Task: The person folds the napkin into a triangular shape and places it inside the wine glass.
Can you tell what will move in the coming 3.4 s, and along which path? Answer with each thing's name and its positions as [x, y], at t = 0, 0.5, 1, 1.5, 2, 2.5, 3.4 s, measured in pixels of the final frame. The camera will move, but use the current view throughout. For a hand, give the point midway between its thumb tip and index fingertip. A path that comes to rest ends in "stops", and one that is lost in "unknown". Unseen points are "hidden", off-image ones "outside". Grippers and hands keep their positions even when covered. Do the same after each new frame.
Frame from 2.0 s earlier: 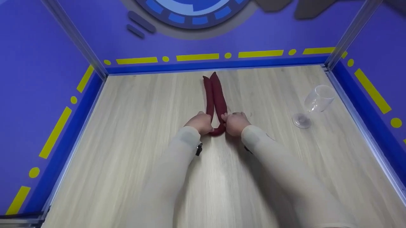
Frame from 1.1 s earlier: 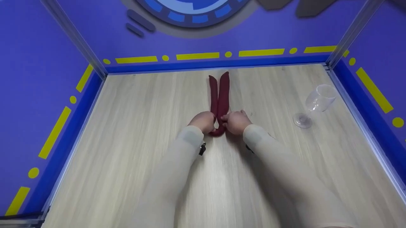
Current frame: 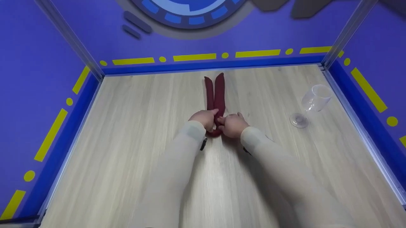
right hand: [221, 125] [221, 125] [222, 125] [222, 126] [234, 123] [266, 87] [328, 77]

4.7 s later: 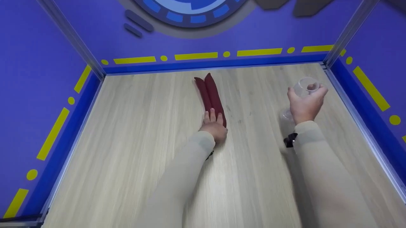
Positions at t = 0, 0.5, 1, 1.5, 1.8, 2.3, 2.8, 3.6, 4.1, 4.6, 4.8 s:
clear wine glass: [303, 94] [264, 91] [245, 95] [242, 97] stops
right hand: [302, 88] [262, 87] [245, 91] [242, 92] [242, 92] [246, 98] [244, 120] unknown

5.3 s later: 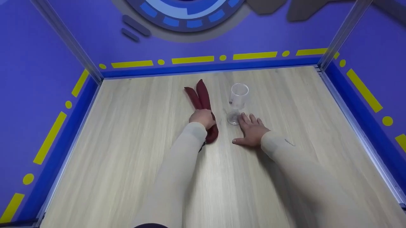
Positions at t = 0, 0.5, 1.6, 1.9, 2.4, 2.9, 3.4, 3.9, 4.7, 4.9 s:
dark red cloth napkin: [204, 106] [201, 106] [183, 70] [189, 64] [201, 60] [210, 61] [215, 62] [215, 65] [218, 71] [217, 68]
left hand: [215, 122] [213, 126] [205, 78] [213, 72] [227, 69] [233, 70] [236, 73] [235, 76] [238, 81] [237, 77]

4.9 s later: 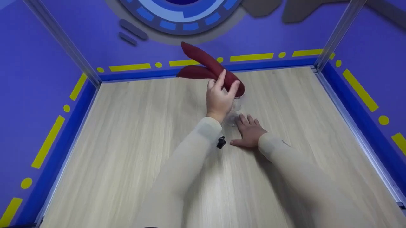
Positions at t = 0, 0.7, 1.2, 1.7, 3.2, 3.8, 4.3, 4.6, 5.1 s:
dark red cloth napkin: [214, 70] [213, 73] [213, 75] [213, 76] [221, 72] [226, 72] [229, 72] stops
left hand: [234, 79] [230, 81] [231, 82] [230, 83] [235, 83] [239, 83] [240, 85] [240, 87] [238, 88]

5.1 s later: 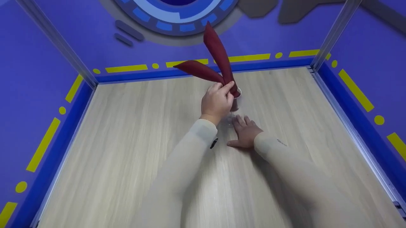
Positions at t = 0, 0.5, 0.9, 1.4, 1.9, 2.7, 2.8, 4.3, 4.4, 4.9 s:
dark red cloth napkin: [226, 75] [220, 76] [221, 80] [224, 81] [229, 87] [226, 85] [225, 85] [227, 86] stops
left hand: [234, 89] [228, 88] [226, 87] [227, 88] [227, 86] [225, 86] stops
right hand: [233, 133] [233, 133] [233, 133] [234, 134] [240, 105] [229, 93] [228, 93] [234, 84] [232, 83] [230, 90]

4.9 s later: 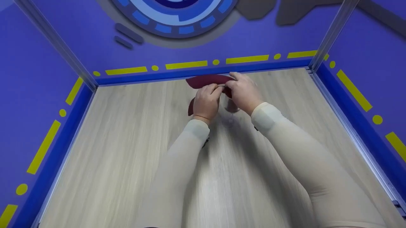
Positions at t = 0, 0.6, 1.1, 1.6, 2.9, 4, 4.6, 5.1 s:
dark red cloth napkin: [228, 89] [232, 94] [236, 93] [236, 95] stops
right hand: [228, 91] [235, 86] [242, 86] [248, 89] [247, 92] [249, 94] stops

